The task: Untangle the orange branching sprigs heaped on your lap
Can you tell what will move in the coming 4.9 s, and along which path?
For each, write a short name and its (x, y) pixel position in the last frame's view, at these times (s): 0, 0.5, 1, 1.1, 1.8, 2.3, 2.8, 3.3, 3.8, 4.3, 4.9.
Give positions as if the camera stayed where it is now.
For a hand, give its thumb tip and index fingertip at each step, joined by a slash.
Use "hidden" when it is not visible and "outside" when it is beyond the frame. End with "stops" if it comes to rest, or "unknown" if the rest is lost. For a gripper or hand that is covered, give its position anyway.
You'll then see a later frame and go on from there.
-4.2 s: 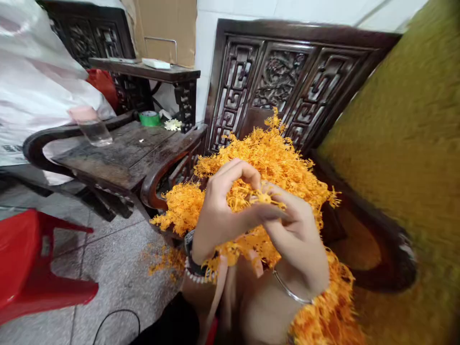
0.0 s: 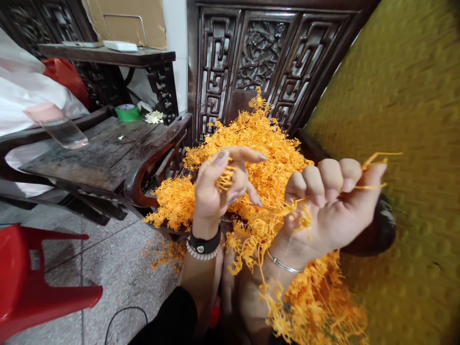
orange branching sprig: (284, 225) (292, 216) (284, 215) (280, 212) (275, 211) (320, 230) (265, 219) (283, 204) (335, 203) (288, 178) (282, 176)
handful of small orange florets: (226, 178) (261, 198) (252, 191) (250, 190) (235, 180) (237, 189) (239, 196) (253, 184) (280, 150) hidden hidden
left hand: (225, 148)/(248, 168) (302, 207)/(272, 212) (292, 202)/(292, 200) (289, 190)/(285, 194) (268, 168)/(259, 190) (201, 151)/(201, 174) (236, 177)/(245, 201) (280, 167)/(273, 198) (284, 110)/(322, 136) (262, 150)/(275, 163) (266, 140)/(280, 164)
right hand: (407, 156)/(352, 196) (429, 165)/(358, 188) (419, 163)/(339, 185) (391, 159)/(332, 181) (288, 176)/(285, 205) (275, 164)/(266, 190) (282, 167)/(276, 197) (308, 160)/(292, 201) outside/(379, 166) (372, 133)/(304, 171) (331, 133)/(283, 168)

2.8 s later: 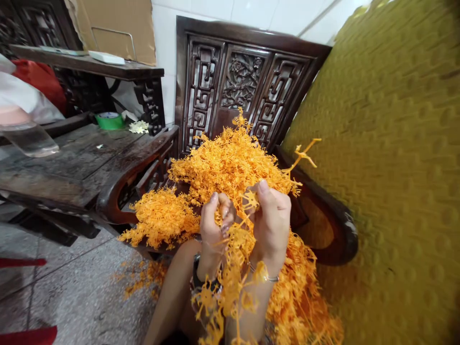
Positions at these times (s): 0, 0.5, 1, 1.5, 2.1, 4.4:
orange branching sprig: (244, 235) (260, 220) (302, 219) (261, 196) (257, 194) (245, 202)
handful of small orange florets: (220, 211) (233, 200) (254, 171) hidden hidden hidden
left hand: (217, 191)/(226, 216) (256, 184)/(251, 213) (256, 136)/(289, 160) (239, 169)/(251, 180) (243, 160)/(256, 182) (184, 152)/(199, 175)
right hand: (258, 184)/(254, 212) (280, 178)/(267, 216) (423, 131)/(334, 187) (324, 161)/(274, 191) (295, 158)/(257, 187) (238, 185)/(232, 204)

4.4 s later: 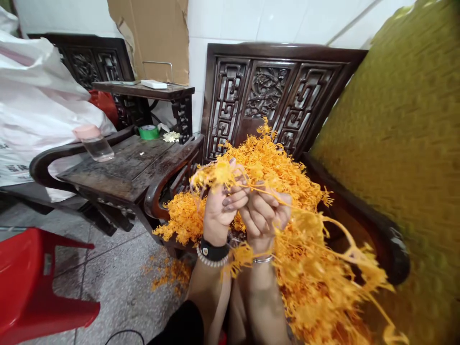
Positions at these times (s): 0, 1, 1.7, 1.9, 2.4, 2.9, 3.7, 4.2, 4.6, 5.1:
orange branching sprig: (277, 206) (297, 199) (297, 207) (289, 217) (291, 213) (304, 226) (306, 207) (309, 215) (297, 225) (299, 228)
handful of small orange florets: hidden hidden hidden hidden hidden (252, 221) hidden hidden hidden (244, 210)
left hand: (222, 161)/(233, 181) (259, 183)/(257, 207) (278, 202)/(278, 206) (271, 224)/(267, 224) (273, 201)/(263, 209) (270, 190)/(260, 215) (281, 192)/(282, 210) (311, 218)/(296, 234) (268, 208)/(260, 239) (240, 179)/(252, 188)
right hand: (271, 190)/(263, 207) (333, 181)/(304, 191) (291, 182)/(279, 189) (253, 210)/(260, 206) (282, 187)/(286, 212) (322, 186)/(312, 213) (305, 185)/(286, 204) (328, 192)/(311, 225) (309, 200)/(287, 229) (328, 224)/(310, 259)

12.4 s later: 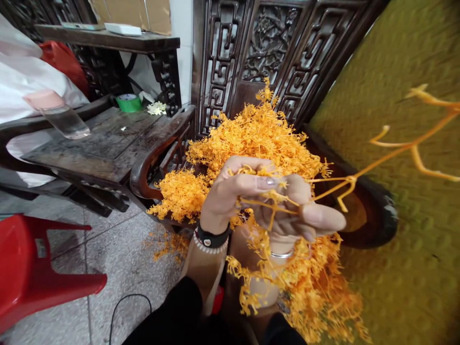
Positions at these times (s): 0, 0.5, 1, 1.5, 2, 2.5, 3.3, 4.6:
orange branching sprig: (295, 206) (315, 205) (334, 203) (352, 202) (353, 202) (357, 203) (360, 210) (308, 221)
handful of small orange florets: (248, 172) (221, 165) (223, 174) (182, 170) hidden hidden hidden hidden
left hand: (279, 175)/(257, 191) (230, 154)/(227, 179) (230, 143)/(241, 173) (183, 155)/(187, 163) (183, 147)/(185, 163) (191, 189)/(192, 181) (271, 204)/(273, 178) (291, 140)/(302, 138)

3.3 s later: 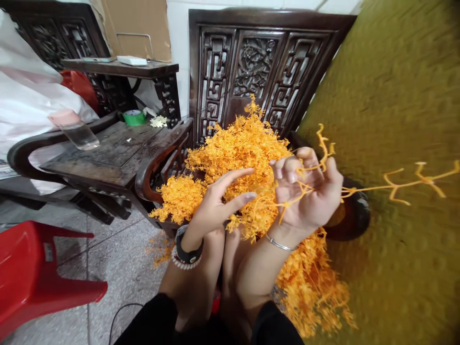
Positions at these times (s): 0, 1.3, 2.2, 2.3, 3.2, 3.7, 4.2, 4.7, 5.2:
orange branching sprig: (305, 190) (275, 203) (284, 150) (298, 152) (323, 167) (276, 164) (339, 185) (273, 197) (257, 202)
left hand: (249, 193)/(252, 174) (259, 143)/(267, 142) (258, 152)/(260, 146) (267, 156)/(269, 151) (229, 143)/(233, 160) (263, 157)/(260, 185) (211, 145)/(219, 173) (198, 149)/(218, 150) (260, 177)/(261, 181)
right hand: (342, 154)/(309, 155) (364, 170)/(315, 200) (272, 156)/(265, 149) (285, 156)/(275, 154) (334, 166)/(315, 176) (284, 168)/(276, 187) (273, 171)/(264, 169) (277, 179)/(278, 201) (258, 190)/(257, 197)

